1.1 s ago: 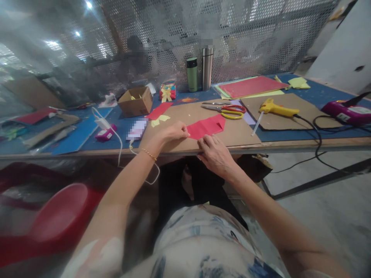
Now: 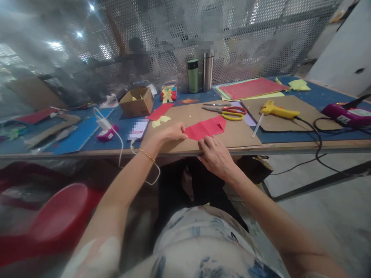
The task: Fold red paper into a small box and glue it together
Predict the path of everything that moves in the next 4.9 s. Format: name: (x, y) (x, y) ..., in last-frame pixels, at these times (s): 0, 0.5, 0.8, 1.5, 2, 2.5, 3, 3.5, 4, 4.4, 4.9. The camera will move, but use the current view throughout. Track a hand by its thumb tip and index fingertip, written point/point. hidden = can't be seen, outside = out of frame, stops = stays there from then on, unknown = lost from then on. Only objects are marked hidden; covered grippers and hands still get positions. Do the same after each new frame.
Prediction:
creased red paper sheet: (206, 128) (207, 128) (205, 129) (195, 129) (196, 129) (198, 129) (196, 129) (193, 131) (188, 124) (188, 111) (187, 111)
left hand: (184, 140)/(183, 135) (197, 139)/(190, 134) (188, 130)/(186, 126) (189, 143)/(191, 137) (188, 141)/(189, 133) (189, 141)/(190, 132) (194, 147)/(188, 133) (186, 134)/(185, 134) (178, 127)/(178, 122) (179, 123)/(177, 121) (181, 115)/(178, 117)
right hand: (199, 154)/(198, 148) (199, 154)/(197, 146) (198, 154)/(198, 146) (210, 139)/(210, 137) (201, 140)/(209, 137) (200, 140)/(208, 137) (198, 145)/(206, 139) (199, 124)/(203, 126) (197, 118)/(196, 119) (199, 111)/(198, 111) unknown

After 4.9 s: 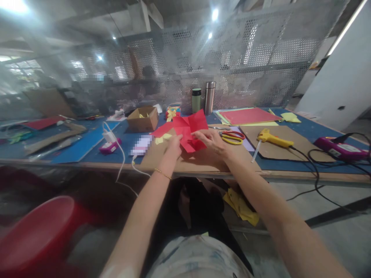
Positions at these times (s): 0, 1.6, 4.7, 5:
creased red paper sheet: (191, 131) (198, 156) (202, 156) (202, 157)
left hand: (185, 135)/(182, 136) (171, 155)/(172, 159) (199, 155)/(206, 150) (197, 155)/(208, 153)

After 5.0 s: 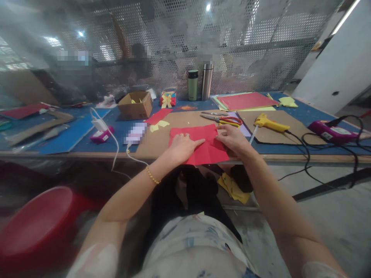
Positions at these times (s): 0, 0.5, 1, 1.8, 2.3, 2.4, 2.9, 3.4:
creased red paper sheet: (198, 144) (197, 147) (187, 147) (186, 147) (190, 149) stops
left hand: (194, 142)/(204, 139) (197, 145)/(201, 144) (170, 135)/(172, 132) (174, 138)/(171, 127) (177, 132)/(182, 131) (180, 137)/(185, 134) (186, 143)/(187, 141) (198, 145)/(191, 138)
right hand: (214, 140)/(213, 131) (209, 129)/(206, 131) (200, 139)/(198, 143) (194, 143)/(182, 144) (195, 145)/(180, 145) (195, 145)/(184, 146) (196, 143)/(188, 144) (194, 146)/(192, 140)

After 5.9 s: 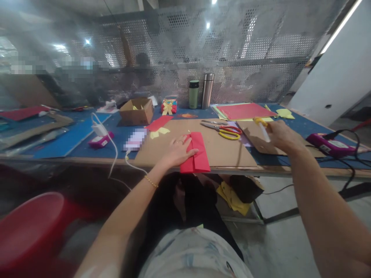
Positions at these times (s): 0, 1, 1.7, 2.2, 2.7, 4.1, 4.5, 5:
yellow hot glue gun: (264, 123) (198, 122) (188, 118) (194, 116) (198, 112) (197, 124) stops
left hand: (198, 148)/(191, 140) (199, 149)/(192, 142) (199, 152)/(194, 144) (194, 150)/(191, 141) (194, 154)/(198, 142) (189, 149)/(183, 140) (188, 150)/(181, 137) (177, 140)/(181, 143)
right hand: (258, 130)/(258, 134) (200, 127)/(201, 133) (190, 125)/(184, 130) (197, 122)/(196, 133) (200, 121)/(196, 130) (196, 129)/(189, 132) (195, 130)/(193, 139) (195, 130)/(192, 135)

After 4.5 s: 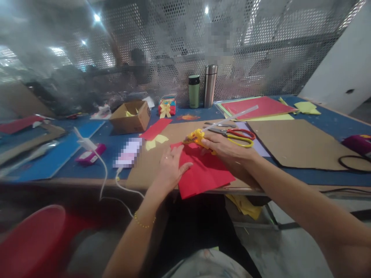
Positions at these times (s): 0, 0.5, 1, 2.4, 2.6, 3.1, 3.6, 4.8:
yellow hot glue gun: (198, 138) (198, 137) (197, 138) (198, 137) (199, 137) (199, 137) (199, 138) (203, 132)
left hand: (191, 163)/(182, 146) (177, 152)/(183, 153) (170, 155)/(177, 148) (169, 155)/(176, 149) (169, 155)/(176, 149) (169, 155)/(176, 149) (170, 155)/(177, 148) (172, 155)/(178, 143)
right hand: (198, 140)/(197, 149) (198, 140)/(195, 144) (197, 140)/(198, 149) (198, 139)/(202, 149) (200, 140)/(204, 150) (199, 140)/(204, 150) (199, 141)/(205, 150) (203, 135)/(206, 145)

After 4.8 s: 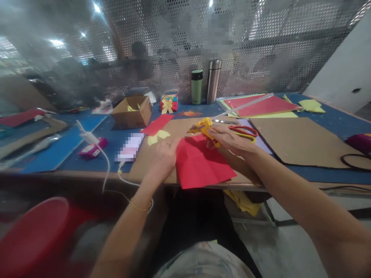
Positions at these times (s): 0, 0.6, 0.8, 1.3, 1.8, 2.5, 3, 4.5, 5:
yellow hot glue gun: (205, 127) (205, 127) (205, 126) (207, 126) (206, 127) (206, 125) (206, 126) (214, 127) (204, 130)
left hand: (173, 150)/(180, 138) (177, 150)/(181, 149) (185, 154)/(180, 148) (189, 152)/(182, 145) (190, 152)/(182, 142) (189, 151)/(181, 141) (193, 160)/(188, 146) stops
right hand: (205, 131)/(208, 141) (205, 131)/(207, 140) (204, 131)/(207, 140) (206, 130)/(208, 140) (205, 131)/(208, 142) (205, 129)/(207, 139) (205, 128)/(207, 139) (211, 129)/(215, 140) (202, 133)/(206, 141)

